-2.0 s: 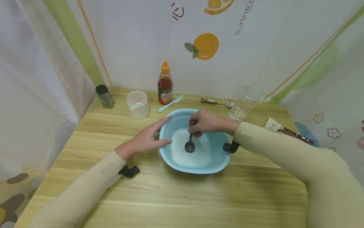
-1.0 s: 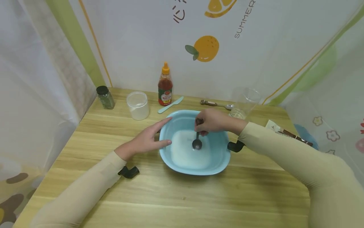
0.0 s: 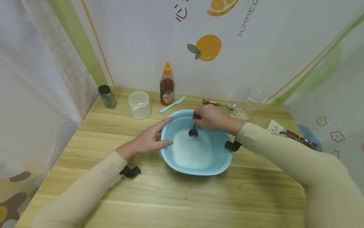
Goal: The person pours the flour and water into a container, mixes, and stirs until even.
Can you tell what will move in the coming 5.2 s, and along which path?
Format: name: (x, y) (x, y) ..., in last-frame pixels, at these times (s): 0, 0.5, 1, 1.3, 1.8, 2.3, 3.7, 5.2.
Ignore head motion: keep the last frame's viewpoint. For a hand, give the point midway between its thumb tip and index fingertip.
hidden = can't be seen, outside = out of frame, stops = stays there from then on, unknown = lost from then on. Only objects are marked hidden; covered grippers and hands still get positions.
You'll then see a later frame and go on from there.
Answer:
dark brown spoon: (195, 126) (202, 132) (201, 136) (206, 130) (205, 135) (198, 137) (191, 128) (183, 132)
right hand: (192, 122) (198, 131) (199, 131) (201, 128) (198, 132) (193, 131) (191, 125) (187, 129)

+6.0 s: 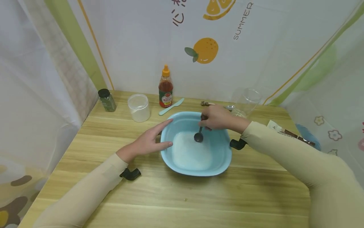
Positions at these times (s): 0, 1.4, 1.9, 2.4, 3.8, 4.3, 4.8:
dark brown spoon: (201, 129) (207, 135) (191, 128) (194, 131) (191, 147) (198, 141) (189, 126)
right hand: (201, 128) (204, 131) (194, 126) (196, 128) (189, 142) (192, 137) (189, 124)

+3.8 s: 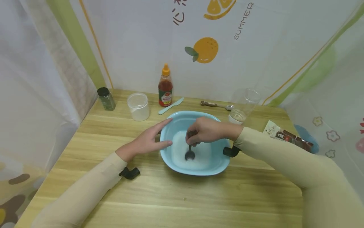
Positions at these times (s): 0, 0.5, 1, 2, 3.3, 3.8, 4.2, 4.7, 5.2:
dark brown spoon: (190, 147) (197, 140) (189, 125) (198, 145) (192, 132) (184, 136) (190, 149) (197, 146) (196, 137)
right hand: (189, 141) (191, 137) (188, 124) (195, 138) (191, 132) (185, 133) (187, 143) (192, 141) (190, 135)

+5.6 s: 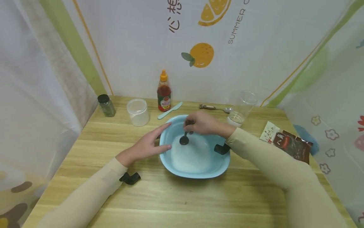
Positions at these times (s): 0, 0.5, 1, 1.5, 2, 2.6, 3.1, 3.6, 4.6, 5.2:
dark brown spoon: (186, 133) (184, 141) (185, 147) (193, 150) (195, 145) (200, 139) (195, 131) (196, 134) (186, 137) (190, 138)
right hand: (184, 132) (184, 138) (185, 142) (189, 144) (190, 141) (194, 136) (192, 131) (193, 135) (184, 137) (185, 135)

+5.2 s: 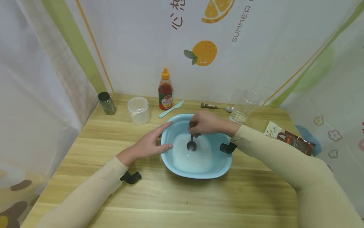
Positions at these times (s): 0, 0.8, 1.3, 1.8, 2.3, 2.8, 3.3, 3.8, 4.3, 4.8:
dark brown spoon: (192, 138) (201, 149) (202, 141) (203, 136) (199, 131) (189, 130) (182, 139) (188, 149) (202, 147) (205, 135)
right hand: (186, 134) (196, 142) (195, 137) (197, 133) (193, 131) (188, 129) (183, 135) (187, 142) (197, 140) (200, 133)

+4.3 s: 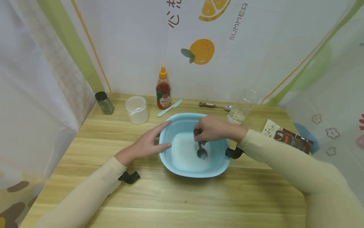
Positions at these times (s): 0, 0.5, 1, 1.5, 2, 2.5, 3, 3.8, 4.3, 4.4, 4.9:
dark brown spoon: (200, 146) (203, 134) (179, 135) (190, 142) (193, 134) (182, 130) (198, 154) (196, 133) (196, 133) (196, 133) (206, 129)
right hand: (195, 139) (198, 132) (179, 132) (191, 135) (192, 133) (182, 128) (194, 146) (193, 131) (194, 132) (195, 131) (208, 130)

